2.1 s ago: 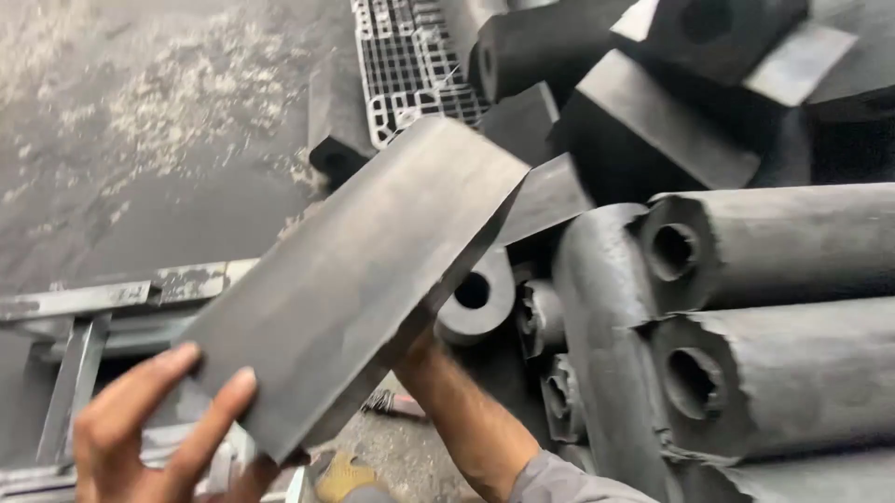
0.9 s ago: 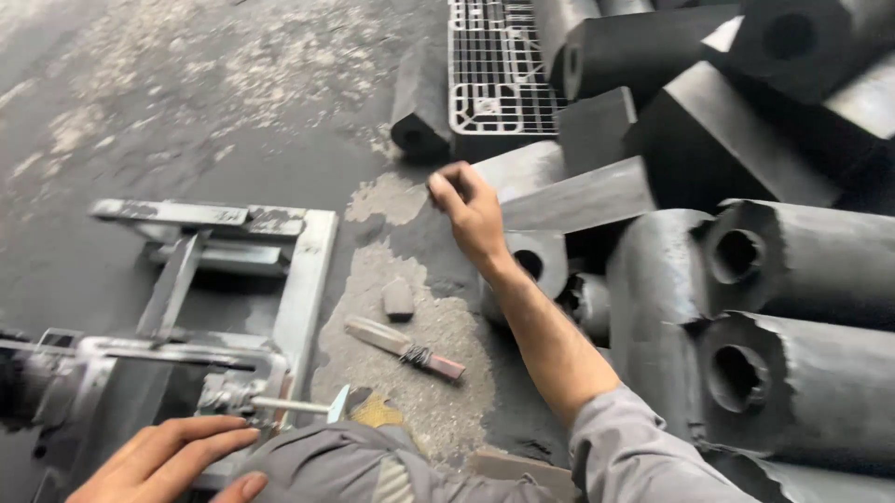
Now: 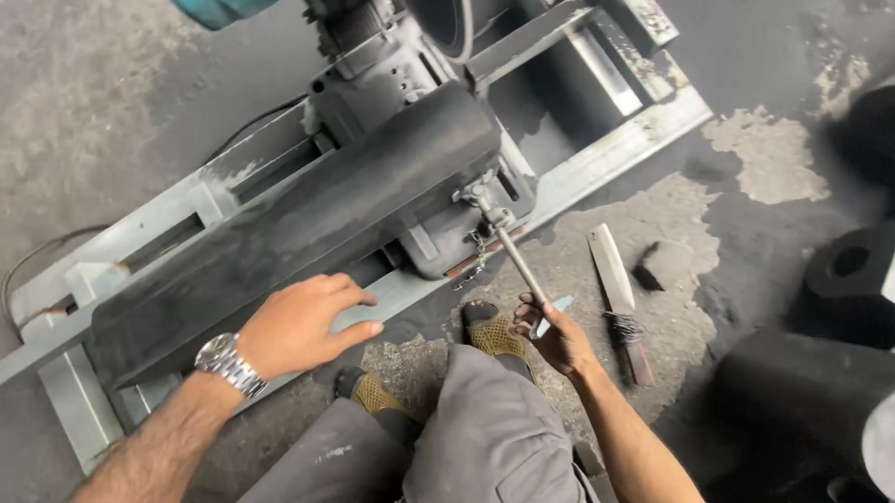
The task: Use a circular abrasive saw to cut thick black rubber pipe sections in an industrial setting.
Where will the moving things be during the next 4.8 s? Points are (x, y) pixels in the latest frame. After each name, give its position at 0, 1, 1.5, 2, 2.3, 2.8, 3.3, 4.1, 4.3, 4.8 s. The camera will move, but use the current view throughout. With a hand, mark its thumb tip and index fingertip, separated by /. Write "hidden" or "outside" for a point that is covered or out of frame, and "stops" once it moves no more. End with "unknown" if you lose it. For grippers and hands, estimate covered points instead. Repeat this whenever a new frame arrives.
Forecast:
long black rubber pipe: (296, 235) (296, 235) (296, 235) (296, 235) (296, 235) (296, 235) (296, 235) (285, 220) (304, 229) (323, 235)
left hand: (375, 329)/(371, 303) (342, 282)/(338, 272) (344, 284)/(340, 272) (345, 287)/(342, 275) (347, 283)/(343, 269) (345, 285)/(342, 272) (343, 287)/(340, 274) (157, 261)/(147, 261) (103, 308)/(89, 305) (116, 290)/(123, 307)
right hand: (545, 309)/(525, 300) (577, 290)/(536, 293) (523, 371)/(531, 332) (566, 322)/(579, 292) (537, 330)/(528, 330) (509, 348)/(503, 314) (505, 214)/(496, 238) (524, 260)/(528, 260) (532, 265)/(541, 255) (506, 166)/(528, 136)

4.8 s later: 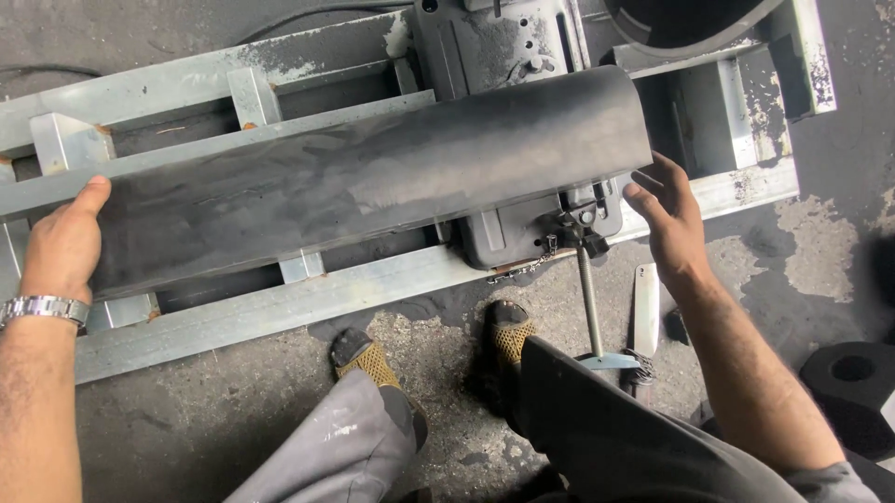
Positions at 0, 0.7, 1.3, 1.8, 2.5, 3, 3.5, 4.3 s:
long black rubber pipe: (366, 182) (379, 169) (374, 169) (375, 169) (371, 170) (404, 162) (433, 157) (406, 168)
left hand: (96, 179)/(94, 199) (94, 175)/(80, 198) (78, 171)/(70, 186) (77, 172)/(75, 185) (73, 174)/(73, 187) (128, 194)/(106, 183) (182, 171)/(154, 167) (142, 165)/(111, 174)
right hand: (627, 189)/(647, 158) (633, 171)/(620, 162) (651, 168)/(622, 160) (648, 167)/(618, 160) (638, 171)/(621, 161) (620, 163)/(631, 135) (643, 160)/(638, 161) (632, 153)/(632, 129)

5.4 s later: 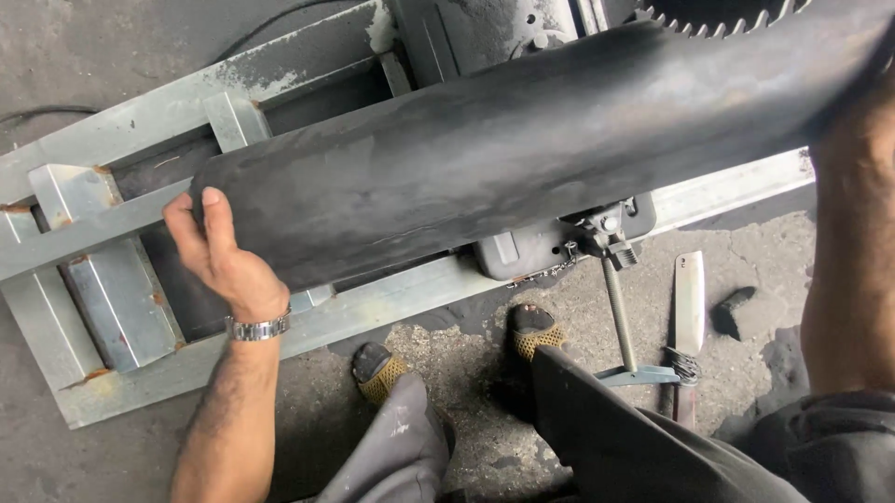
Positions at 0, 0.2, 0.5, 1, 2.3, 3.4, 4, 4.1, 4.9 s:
long black rubber pipe: (531, 140) (545, 142) (557, 151) (556, 153) (587, 147) (586, 132) (581, 132) (573, 131) (613, 124)
left hand: (210, 201)/(212, 202) (223, 225)/(228, 218) (246, 249)/(243, 239) (264, 259)/(246, 240) (340, 210)/(341, 197) (338, 179)/(343, 166) (337, 185)/(343, 177) (334, 190)/(342, 181) (352, 192)/(358, 182)

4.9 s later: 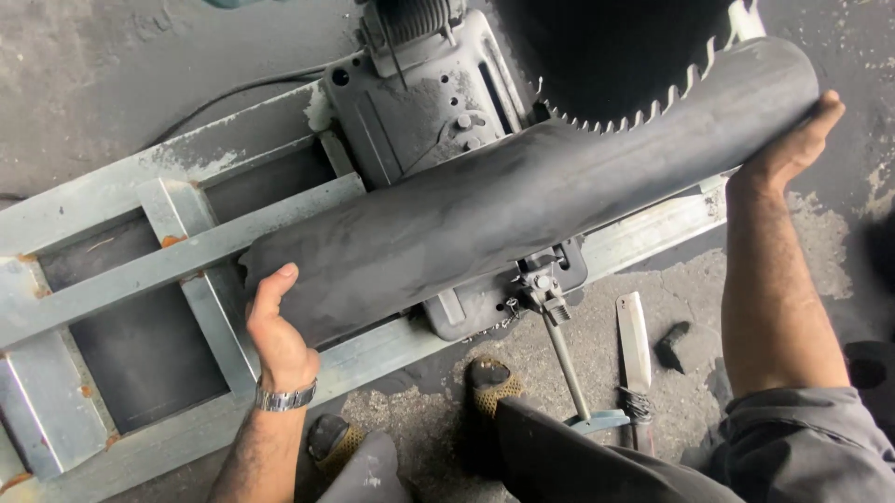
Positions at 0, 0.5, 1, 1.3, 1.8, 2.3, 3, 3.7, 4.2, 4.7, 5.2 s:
long black rubber pipe: (531, 189) (534, 182) (485, 207) (506, 220) (495, 215) (491, 212) (499, 206) (490, 210) (498, 203) stops
metal vise screw with T-handle: (568, 369) (568, 369) (568, 369) (550, 371) (543, 437) (546, 483) (546, 413) (555, 485) (545, 425) (538, 395) (540, 434)
left hand: (279, 273)/(287, 260) (258, 258)/(274, 242) (400, 317)/(399, 229) (425, 294)/(420, 218) (420, 278)/(414, 203) (420, 270)/(413, 196) (414, 269)/(409, 195) stops
right hand: (840, 97)/(809, 73) (813, 133)/(791, 117) (639, 411)/(596, 400) (606, 360)/(559, 337) (554, 329)/(552, 324) (540, 422)/(574, 397) (575, 386)/(540, 400) (551, 424)/(580, 398) (593, 385)/(534, 390) (584, 372)/(559, 385) (517, 376)/(552, 354)

